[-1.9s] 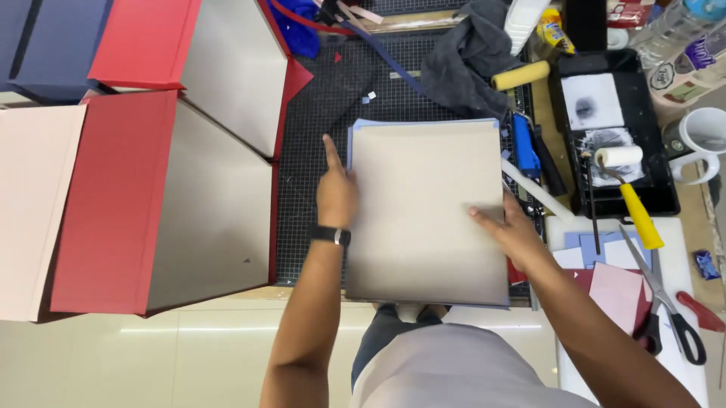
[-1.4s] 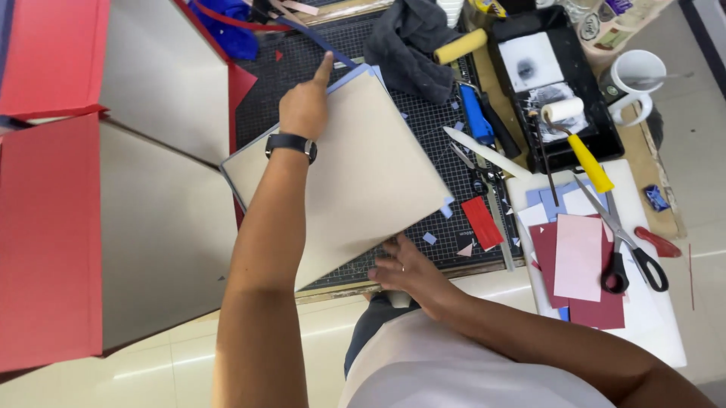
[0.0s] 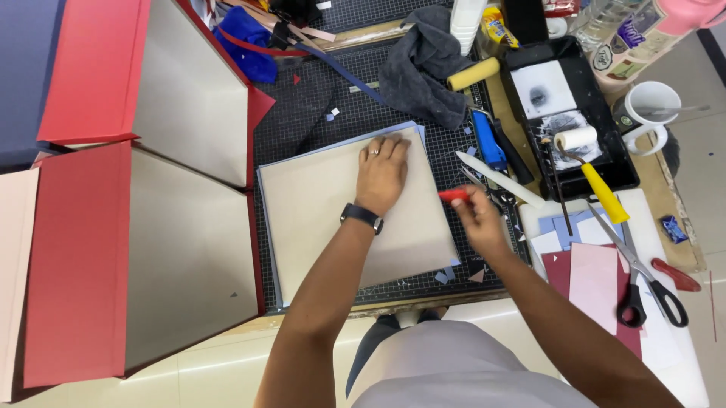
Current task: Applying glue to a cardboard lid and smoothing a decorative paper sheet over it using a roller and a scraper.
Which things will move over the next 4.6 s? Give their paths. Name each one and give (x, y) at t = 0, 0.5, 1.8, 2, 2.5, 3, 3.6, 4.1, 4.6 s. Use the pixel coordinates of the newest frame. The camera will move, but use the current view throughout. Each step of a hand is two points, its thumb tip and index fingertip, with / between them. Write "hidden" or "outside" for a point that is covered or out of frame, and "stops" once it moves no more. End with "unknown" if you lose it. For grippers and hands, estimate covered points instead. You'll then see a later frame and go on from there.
red plastic scraper: (455, 196) (423, 126) (485, 224) (487, 237) stops
white glue roller with yellow handle: (592, 176) (592, 176) (592, 176) (592, 176) (585, 153) (553, 107) (586, 115) (601, 124) (602, 145)
left hand: (403, 160)/(409, 146) (403, 162)/(408, 145) (434, 190)/(425, 160) (450, 199)/(432, 163) (456, 197)/(442, 162) (457, 195)/(444, 160) (457, 193)/(445, 160) (453, 196)/(447, 158) (452, 194)/(445, 157)
right hand: (455, 203)/(455, 195) (426, 129)/(423, 122) (492, 233)/(491, 213) (520, 209)/(533, 197) (589, 169)/(591, 151) (555, 117)/(552, 103) (593, 122)/(588, 113) (610, 130)/(605, 122) (611, 148)/(608, 145)

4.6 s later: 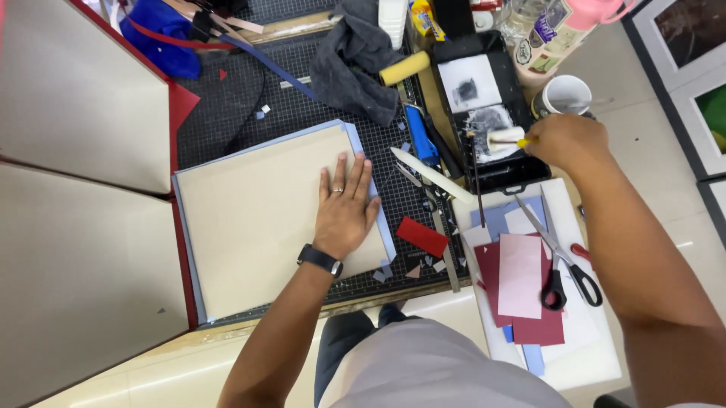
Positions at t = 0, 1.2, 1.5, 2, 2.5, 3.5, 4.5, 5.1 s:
white glue roller with yellow handle: (523, 143) (386, 223) (396, 252) (396, 242) (417, 286) (365, 176) (349, 140) (347, 140)
left hand: (378, 198)/(368, 161) (376, 160)/(388, 147) (370, 145)/(387, 145) (366, 142)/(386, 143) (364, 143)/(386, 145) (337, 77)/(355, 101) (330, 74)/(351, 98) (333, 79)/(351, 103)
right hand: (529, 146)/(529, 142) (395, 246)/(396, 229) (405, 276)/(408, 255) (406, 270)/(407, 245) (430, 314)/(429, 288) (372, 198)/(373, 179) (359, 161)/(357, 140) (358, 157)/(355, 138)

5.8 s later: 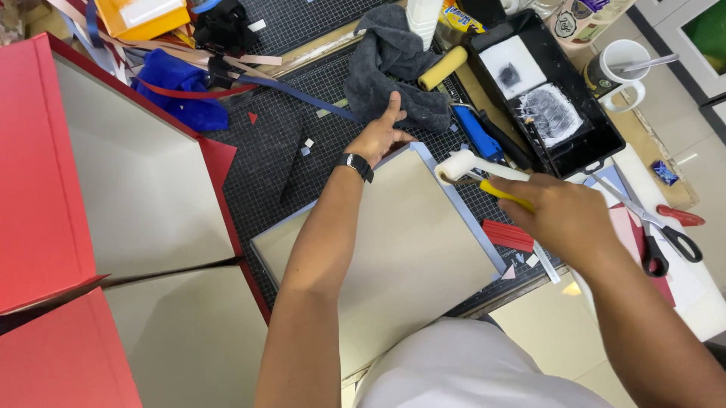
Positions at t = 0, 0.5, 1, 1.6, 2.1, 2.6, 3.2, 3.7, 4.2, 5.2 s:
red plastic scraper: (508, 236) (508, 236) (508, 236) (508, 236) (508, 236) (508, 236) (508, 236) (508, 236) (502, 228) (418, 144)
white glue roller with yellow handle: (485, 186) (464, 165) (463, 163) (459, 147) (483, 199) (505, 234) (593, 259) (584, 154) stops
dark grey cloth: (391, 70) (391, 70) (391, 70) (391, 70) (391, 70) (391, 70) (391, 70) (389, 73) (383, 88) (383, 88)
left hand: (395, 92)/(404, 113) (393, 93)/(403, 113) (389, 92)/(401, 114) (389, 91)/(399, 109) (393, 83)/(405, 96) (429, 83)/(430, 90) (427, 60)/(434, 70) (401, 101)/(398, 105) (411, 94)/(411, 66) (414, 187)/(403, 168)
right hand: (505, 206)/(493, 183) (481, 178)/(466, 159) (479, 178)/(466, 158) (471, 164)/(463, 144) (501, 222)/(490, 205) (526, 260)/(518, 234) (619, 289)/(608, 254) (583, 177)/(599, 147) (510, 243)/(514, 219) (424, 148)/(423, 138)

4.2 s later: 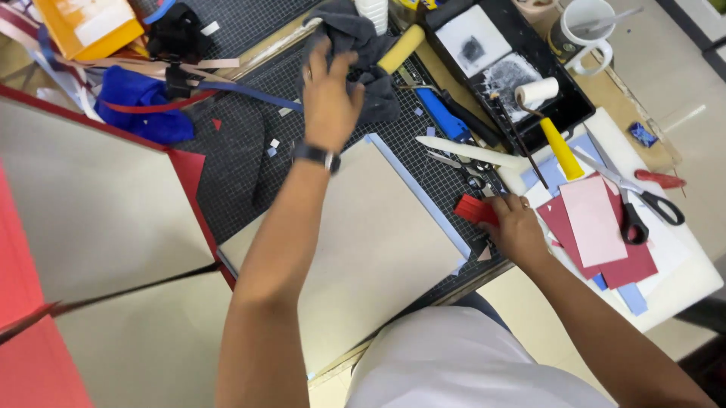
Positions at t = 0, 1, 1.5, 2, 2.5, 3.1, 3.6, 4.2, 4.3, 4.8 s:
cardboard lid with blue paper edges: (345, 252) (337, 253) (338, 253) (339, 256) (333, 260) (337, 252) stops
red plastic scraper: (476, 210) (374, 136) (448, 226) (418, 123) (376, 92) (410, 195) (424, 209) (456, 284) (458, 274) (406, 191)
left hand: (356, 86)/(350, 58) (374, 180)/(361, 162) (371, 179)/(363, 163) (367, 188)/(368, 159) (381, 180)/(402, 147) (377, 193)/(398, 177) stops
right hand: (485, 224)/(486, 199) (379, 139)/(378, 129) (456, 227)/(446, 222) (422, 131)/(426, 115) (390, 103)/(383, 92) (429, 190)/(409, 188) (451, 202)/(429, 200) (482, 276)/(461, 276) (486, 266)/(465, 267) (422, 188)/(402, 185)

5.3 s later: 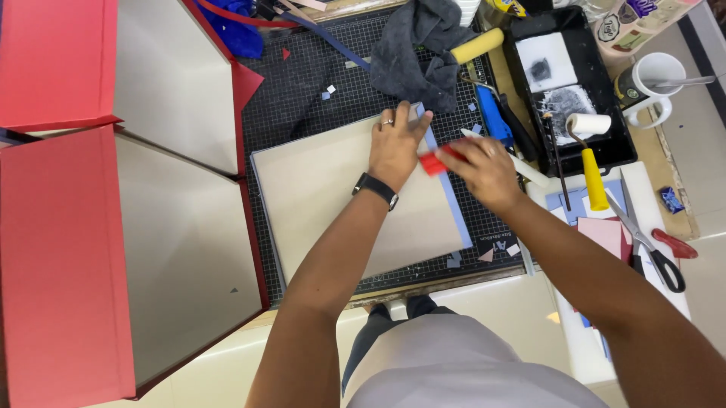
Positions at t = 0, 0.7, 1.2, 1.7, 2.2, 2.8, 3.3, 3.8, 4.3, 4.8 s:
red plastic scraper: (437, 161) (429, 128) (419, 110) (426, 176) (455, 192) (423, 107) (420, 105) (440, 174) (445, 176) (431, 146)
left hand: (411, 141)/(429, 116) (398, 126)/(406, 112) (395, 124)/(404, 116) (386, 127)/(392, 110) (388, 126)/(396, 110) (391, 129)/(397, 116) (392, 128)/(397, 117) (391, 127)/(397, 115) (390, 127)/(397, 117) (392, 130)/(399, 121)
right hand: (454, 162)/(436, 153) (445, 128)/(427, 120) (432, 109)/(415, 104) (455, 174)/(432, 171) (469, 196)/(455, 177) (436, 111)/(425, 97) (433, 106)/(422, 97) (453, 173)/(437, 164) (453, 179)/(439, 172) (442, 149)/(430, 141)

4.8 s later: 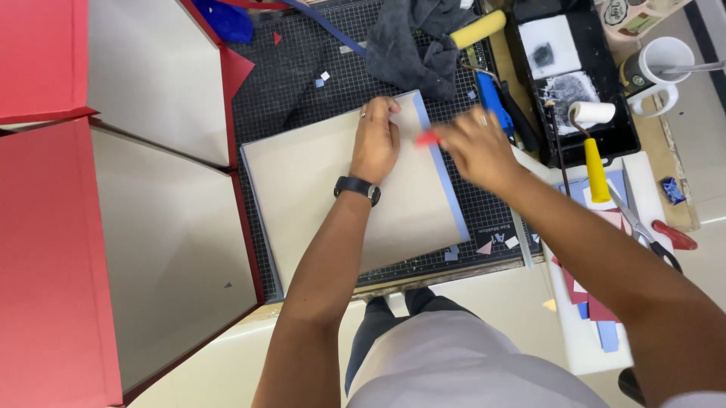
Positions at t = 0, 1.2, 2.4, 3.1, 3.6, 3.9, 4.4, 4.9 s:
red plastic scraper: (428, 139) (466, 235) (450, 208) (424, 91) (478, 251) (496, 236) (466, 245) (500, 248)
left hand: (388, 122)/(395, 112) (389, 125)/(397, 116) (387, 122)/(396, 113) (390, 123)/(397, 114) (391, 123)/(401, 115) (391, 126)/(402, 115) (399, 139)/(405, 132) (397, 141)/(403, 135)
right hand: (439, 142)/(427, 134) (481, 235)/(470, 228) (467, 209)/(449, 204) (427, 98)/(427, 89) (483, 255)/(479, 245) (486, 240)/(496, 234) (460, 253)/(471, 248) (498, 250)/(505, 239)

